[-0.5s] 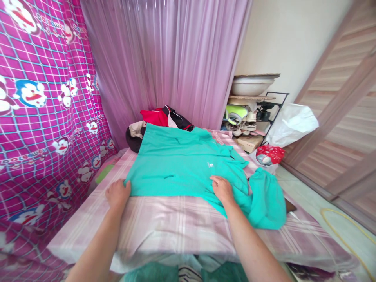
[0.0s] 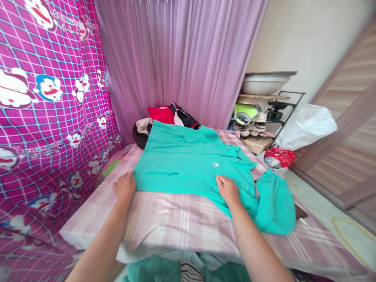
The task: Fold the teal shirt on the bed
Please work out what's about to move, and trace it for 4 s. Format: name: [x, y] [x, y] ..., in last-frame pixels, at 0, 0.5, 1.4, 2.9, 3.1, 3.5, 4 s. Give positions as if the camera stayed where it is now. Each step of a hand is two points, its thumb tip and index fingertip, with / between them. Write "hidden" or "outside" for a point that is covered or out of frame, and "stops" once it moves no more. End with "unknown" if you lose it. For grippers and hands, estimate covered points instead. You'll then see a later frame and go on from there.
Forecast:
left hand: [132, 177]/[133, 172] [132, 175]/[128, 175] [131, 173]/[128, 169] [145, 180]/[146, 173] unknown
right hand: [218, 179]/[213, 177] [218, 178]/[216, 174] [215, 181]/[213, 176] [227, 168]/[231, 163] [230, 169]/[236, 167] [226, 172]/[230, 167] [194, 182]/[195, 173]

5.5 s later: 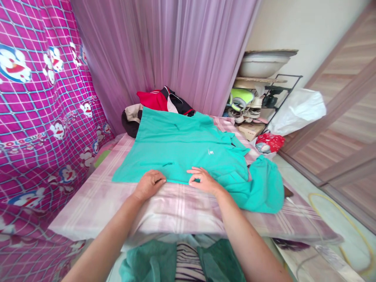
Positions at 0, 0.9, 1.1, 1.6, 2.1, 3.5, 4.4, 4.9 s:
left hand: [166, 180]/[167, 182] [164, 184]/[168, 183] [163, 183]/[167, 183] [178, 170]/[177, 171] [165, 172]/[159, 162] [123, 171]/[119, 168] stops
right hand: [191, 184]/[190, 186] [166, 171]/[167, 162] [176, 173]/[177, 163] [187, 174]/[188, 165] stops

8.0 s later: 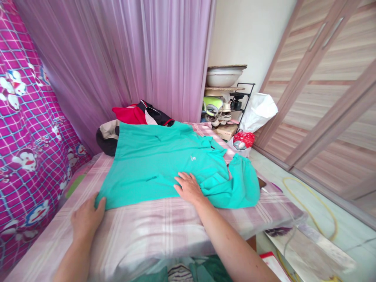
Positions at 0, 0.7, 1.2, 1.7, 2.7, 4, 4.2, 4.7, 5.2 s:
left hand: [103, 196]/[97, 194] [103, 197]/[97, 194] [104, 197]/[97, 194] [104, 197]/[98, 194] [105, 198]/[99, 194] [136, 171]/[132, 167] [135, 171]/[130, 166] [139, 163]/[135, 159] [139, 165]/[135, 160]
right hand: [175, 185]/[174, 178] [203, 160]/[203, 157] [207, 161]/[210, 156] [205, 161]/[209, 156] [190, 171]/[190, 166] [191, 172]/[191, 167] [191, 172]/[191, 167] [184, 163]/[184, 157] [191, 157]/[189, 156]

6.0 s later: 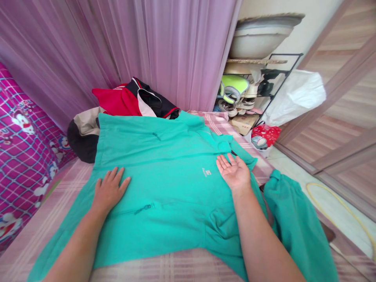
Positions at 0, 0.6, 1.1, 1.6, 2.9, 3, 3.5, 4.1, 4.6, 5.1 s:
left hand: [127, 179]/[122, 169] [127, 178]/[123, 169] [127, 178]/[122, 169] [127, 178]/[122, 169] [127, 178]/[123, 169] [127, 178]/[123, 169] [155, 186]/[155, 173] stops
right hand: [235, 155]/[225, 152] [219, 157]/[216, 156] [209, 168]/[202, 164] [212, 168]/[204, 164] [190, 174]/[190, 163] [191, 173]/[191, 163] stops

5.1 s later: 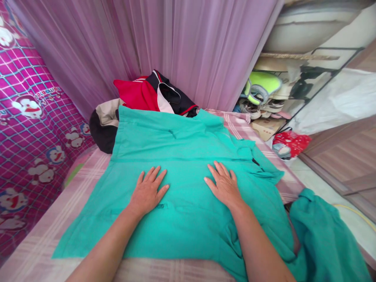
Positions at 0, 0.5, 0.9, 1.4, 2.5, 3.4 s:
left hand: [167, 186]/[166, 171] [163, 179]/[160, 165] [157, 153]/[155, 144] [167, 157]/[165, 148] [169, 187]/[169, 172] [168, 181]/[164, 169]

